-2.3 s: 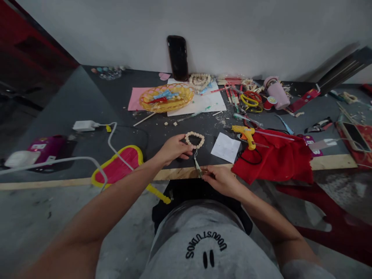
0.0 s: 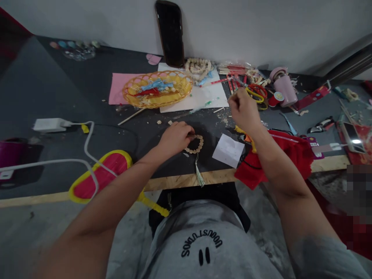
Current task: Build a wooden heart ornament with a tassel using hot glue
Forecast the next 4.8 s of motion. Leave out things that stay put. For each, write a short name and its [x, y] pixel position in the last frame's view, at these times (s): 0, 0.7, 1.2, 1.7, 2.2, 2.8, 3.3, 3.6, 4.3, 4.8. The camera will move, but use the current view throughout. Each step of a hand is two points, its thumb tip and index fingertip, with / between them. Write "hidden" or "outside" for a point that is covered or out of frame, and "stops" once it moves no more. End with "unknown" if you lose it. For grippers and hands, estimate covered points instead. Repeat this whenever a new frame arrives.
left hand: [191, 136]/[193, 134] [185, 155]/[186, 157] [181, 154]/[182, 147] [186, 148]/[188, 141] [185, 178]/[200, 172] [189, 181]/[193, 179] [186, 191]/[195, 190] [178, 185]/[181, 181] [169, 147]/[177, 133] [182, 132]/[186, 124]
right hand: [232, 100]/[227, 100] [221, 156]/[212, 155] [210, 181]/[197, 176] [209, 180]/[197, 177] [209, 154]/[202, 144] [208, 151]/[203, 149] [208, 150]/[202, 148] [232, 144]/[224, 139] [269, 184]/[270, 172] [231, 143]/[226, 131]

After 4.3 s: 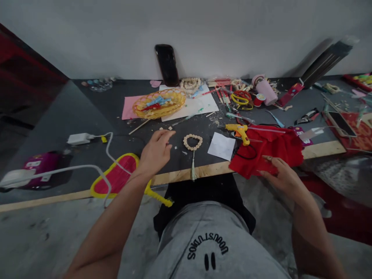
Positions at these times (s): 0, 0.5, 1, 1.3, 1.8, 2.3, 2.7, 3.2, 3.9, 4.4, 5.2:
small white paper square: [221, 146] [219, 145] [206, 93] [200, 87] stops
yellow hot glue gun: [239, 131] [239, 131] [239, 131] [239, 131] [239, 131] [239, 131] [239, 131] [238, 129] [238, 129] [234, 122] [241, 115]
small wooden flower piece: hidden hidden [225, 135] [225, 135] [225, 135] [225, 135] [225, 135] [225, 135] [205, 136] [187, 137] [175, 143]
left hand: [168, 145]/[174, 134] [178, 133]/[182, 127] [183, 147]/[186, 133] [185, 149]/[188, 135] [188, 148]/[189, 136] [188, 149]/[190, 136] [187, 147]/[189, 135] [183, 140]/[186, 134] [222, 131]/[222, 132] [190, 137]/[189, 136] [176, 143]/[177, 142]
right hand: [260, 170]/[260, 159] [222, 139]/[217, 130] [211, 88]/[209, 79] [206, 135]/[204, 132] [204, 138]/[202, 140] [203, 136]/[199, 137] [206, 139]/[206, 142] [241, 135]/[244, 134] [241, 133]/[244, 131] [238, 128]/[244, 126] [234, 125]/[238, 121]

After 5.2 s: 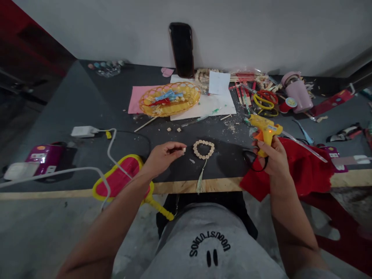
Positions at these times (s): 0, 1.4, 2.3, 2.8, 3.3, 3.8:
yellow hot glue gun: [266, 129] [249, 142] stops
small wooden flower piece: [184, 150] [203, 166] [211, 164] [207, 165] stops
left hand: [185, 151]/[186, 148] [200, 184]/[201, 180] [201, 196]/[206, 188] [202, 197]/[205, 190] [203, 195]/[205, 192] [200, 168]/[202, 166]
right hand: [257, 141]/[261, 135] [253, 150]/[256, 148] [212, 166]/[208, 164] [207, 166]/[205, 169] stops

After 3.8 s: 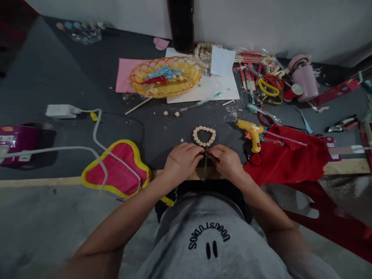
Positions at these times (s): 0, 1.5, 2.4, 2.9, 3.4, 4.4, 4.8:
right hand: [209, 154]/[207, 156] [204, 178]/[204, 179] [207, 178]/[207, 178] [208, 178]/[208, 179] [207, 184]/[209, 182] [211, 152]/[209, 156] [211, 152]/[209, 155]

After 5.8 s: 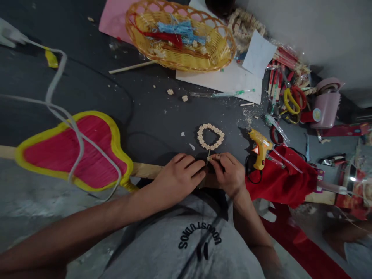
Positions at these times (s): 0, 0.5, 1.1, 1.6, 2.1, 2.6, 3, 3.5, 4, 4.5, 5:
left hand: [199, 175]/[203, 174] [197, 176]/[203, 176] [199, 171]/[206, 168] [203, 173]/[207, 170] [200, 176]/[204, 173] [196, 171]/[202, 170] [205, 160]/[208, 158] [206, 158]/[206, 159] [210, 160]/[209, 160] [210, 161]/[208, 159] [207, 156]/[207, 153]
right hand: [212, 160]/[209, 161] [211, 159]/[210, 163] [217, 158]/[213, 159] [214, 159]/[210, 158] [217, 157]/[213, 158] [211, 161]/[210, 162] [212, 160]/[210, 162] [212, 161]/[208, 158] [211, 178]/[206, 173] [206, 179]/[204, 176] [206, 179]/[203, 174]

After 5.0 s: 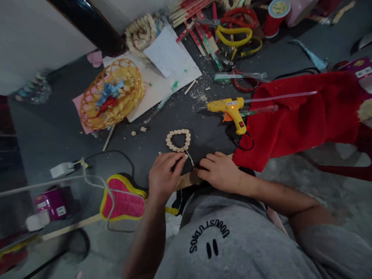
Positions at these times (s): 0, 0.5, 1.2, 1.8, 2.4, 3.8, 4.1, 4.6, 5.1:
yellow hot glue gun: [230, 109] [230, 109] [230, 109] [230, 109] [228, 109] [217, 135] [218, 138] [217, 139] [217, 140]
small wooden flower piece: [185, 156] [188, 156] [174, 160] [174, 159] [172, 158] [171, 147] [174, 148] stops
left hand: [183, 158]/[185, 155] [188, 159]/[190, 155] [175, 163]/[174, 157] [174, 162]/[174, 157] [171, 161]/[173, 154] [171, 150]/[174, 144] [172, 151]/[176, 145] [172, 153]/[176, 147] [170, 153]/[174, 148]
right hand: [199, 174]/[196, 172] [199, 175]/[197, 172] [202, 179]/[201, 177] [200, 182]/[202, 181] [234, 122]/[240, 121] [220, 149]/[213, 152] [222, 153]/[215, 153] [218, 155]/[218, 159] [220, 158]/[217, 160]

